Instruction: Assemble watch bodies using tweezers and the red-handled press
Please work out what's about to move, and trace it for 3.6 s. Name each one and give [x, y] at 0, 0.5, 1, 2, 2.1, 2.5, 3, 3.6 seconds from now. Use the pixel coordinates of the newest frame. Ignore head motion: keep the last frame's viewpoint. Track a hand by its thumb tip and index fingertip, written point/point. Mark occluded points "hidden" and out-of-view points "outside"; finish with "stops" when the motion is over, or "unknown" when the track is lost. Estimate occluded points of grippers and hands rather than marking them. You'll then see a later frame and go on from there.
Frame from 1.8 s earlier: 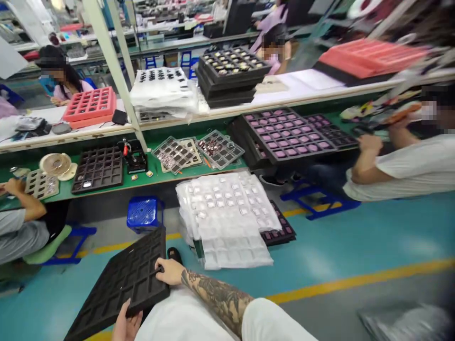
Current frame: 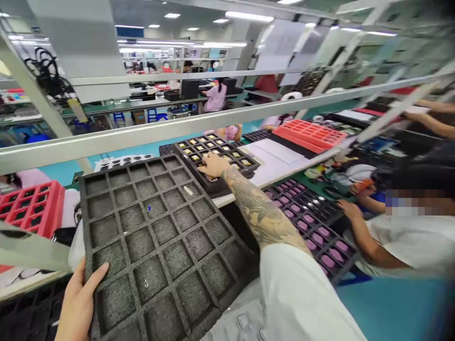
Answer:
black foam grid tray: [158, 246] [131, 209] [144, 248] [165, 253] [157, 256] [151, 250] [171, 254] [153, 257]
watch body with yellow-edged battery: hidden hidden hidden hidden hidden hidden [142, 178] [126, 187]
left hand: [109, 259]/[103, 249] [105, 257]/[107, 239] [108, 269]/[105, 250] [114, 277]/[109, 267] [114, 281]/[107, 271] [115, 281]/[105, 269] [126, 272]/[116, 262] [117, 283]/[108, 271]

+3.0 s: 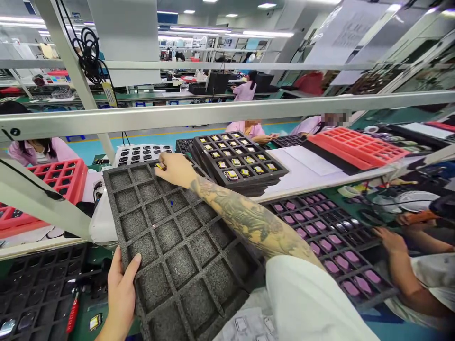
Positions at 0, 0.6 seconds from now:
black foam grid tray: [181, 242] [163, 240]
watch body with yellow-edged battery: [161, 166] [145, 172]
left hand: [139, 248]/[129, 238] [130, 256]/[121, 245]
right hand: [157, 169]/[161, 164] [224, 173]/[230, 170]

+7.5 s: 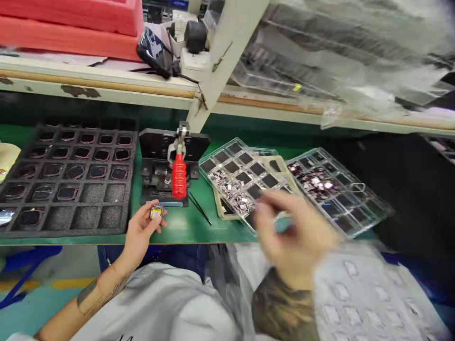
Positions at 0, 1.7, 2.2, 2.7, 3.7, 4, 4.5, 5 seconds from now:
purple watch body with yellow-edged battery: [156, 214] [183, 223] [175, 221] [172, 215] [166, 220] [168, 218] [164, 215] [167, 220]
red press handle: [179, 177] [179, 177] [179, 177] [179, 177] [179, 177] [179, 177] [179, 177] [226, 137]
left hand: [163, 212]/[159, 200] [191, 227]/[184, 216] [183, 222]/[174, 208] [179, 215]/[173, 210] [166, 216]/[170, 207] [167, 219]/[169, 217] [164, 220]/[165, 207] [174, 226]/[171, 216]
right hand: [232, 204]/[233, 191] [303, 272]/[298, 256] [341, 292]/[350, 286] unknown

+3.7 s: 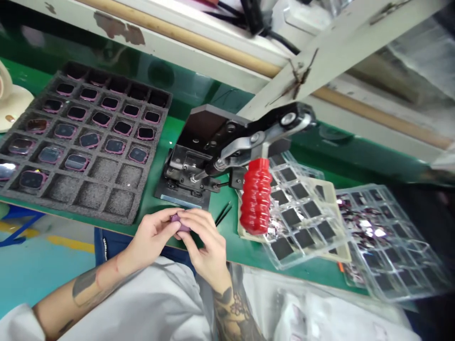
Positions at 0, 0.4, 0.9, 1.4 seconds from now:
red press handle: [256, 196] [256, 196] [256, 196] [378, 167]
left hand: [181, 222]/[186, 211] [182, 227]/[185, 224] [176, 225]/[181, 211] [189, 237]/[184, 221]
right hand: [182, 231]/[181, 219] [192, 227]/[186, 220] [193, 216]/[191, 213] unknown

